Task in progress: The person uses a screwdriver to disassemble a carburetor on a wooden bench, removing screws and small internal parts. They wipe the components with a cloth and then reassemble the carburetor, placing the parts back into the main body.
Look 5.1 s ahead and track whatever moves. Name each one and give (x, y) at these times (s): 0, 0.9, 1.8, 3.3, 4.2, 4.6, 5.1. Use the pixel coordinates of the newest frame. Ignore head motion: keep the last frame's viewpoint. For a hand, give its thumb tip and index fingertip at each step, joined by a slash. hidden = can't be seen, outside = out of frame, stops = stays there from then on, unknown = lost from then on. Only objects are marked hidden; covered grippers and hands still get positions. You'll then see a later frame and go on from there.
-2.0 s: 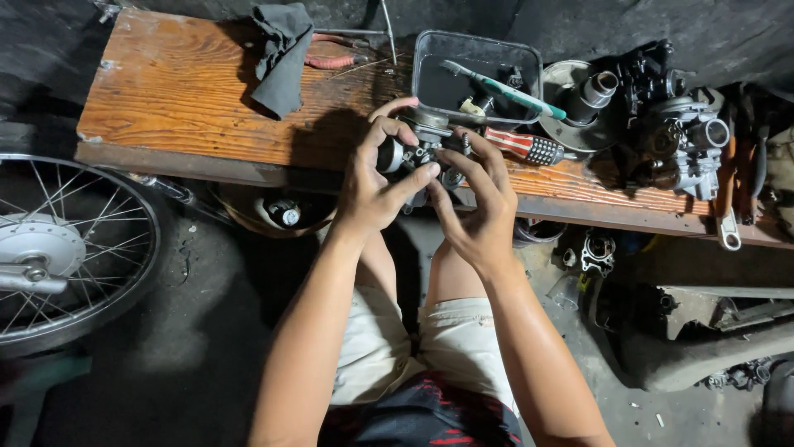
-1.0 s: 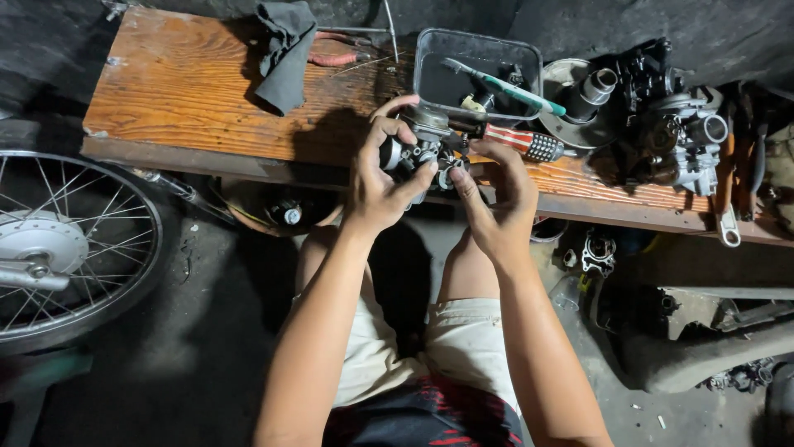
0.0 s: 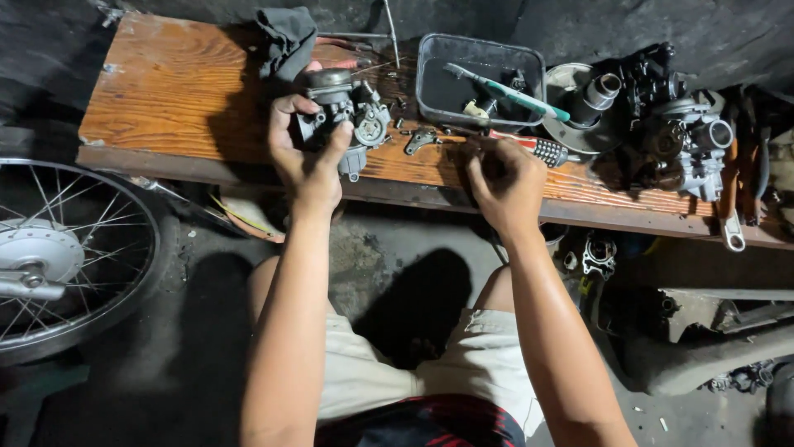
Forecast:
gray metal carburetor with round cap: (342, 120) (407, 143) (414, 146) (318, 112) stops
left hand: (363, 116)/(321, 110) (431, 165)/(403, 152) (433, 169)/(412, 158) (330, 126)/(295, 117) (346, 107)/(303, 104) stops
right hand: (476, 158)/(475, 157) (471, 154)/(467, 151) (439, 162)/(441, 161) (448, 149)/(447, 146) (398, 114)/(407, 106) (408, 159)/(405, 151) (396, 141)/(397, 137)

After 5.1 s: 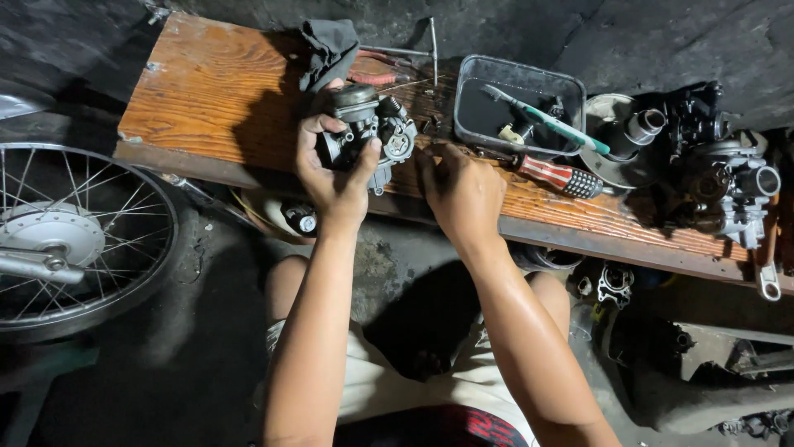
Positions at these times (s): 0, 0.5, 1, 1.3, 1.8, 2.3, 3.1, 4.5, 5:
gray metal carburetor with round cap: (365, 132) (365, 134) (376, 134) (392, 137) (398, 136) (400, 142) (407, 145) (420, 141) (416, 140)
screwdriver with stars-and-stripes handle: (545, 171) (545, 171) (545, 171) (545, 171) (545, 171) (545, 171) (545, 171) (503, 190) (495, 189)
left hand: (392, 134)/(350, 127) (393, 138)/(351, 128) (414, 144)/(373, 134) (425, 156)/(393, 147) (426, 160)/(398, 153) (429, 158)/(404, 152) (435, 160)/(408, 156) (440, 159)/(422, 143) (438, 157)/(419, 143)
right hand: (430, 163)/(431, 158) (436, 166)/(445, 152) (422, 157)/(427, 151) (418, 150)/(424, 143) (421, 151)/(427, 143) (423, 159)/(427, 150) (430, 154)/(433, 149) (514, 209)/(518, 195) (506, 202)/(508, 191)

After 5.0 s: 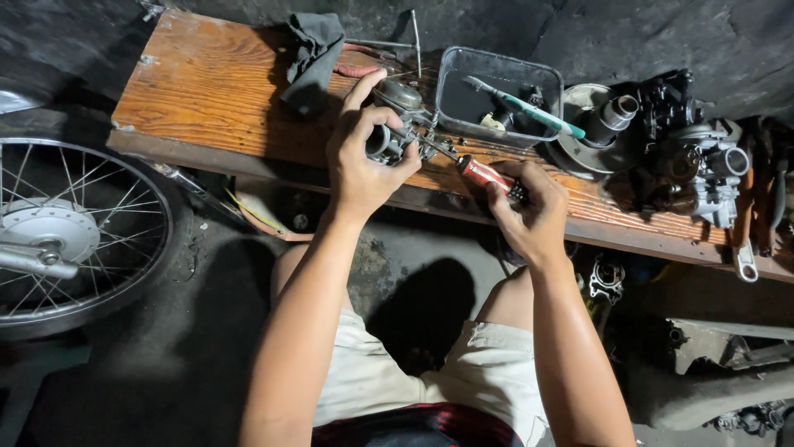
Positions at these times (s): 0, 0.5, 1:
screwdriver with stars-and-stripes handle: (481, 174) (482, 171) (494, 162)
right hand: (491, 186)/(493, 175) (493, 179)/(503, 167) (525, 174)/(544, 154)

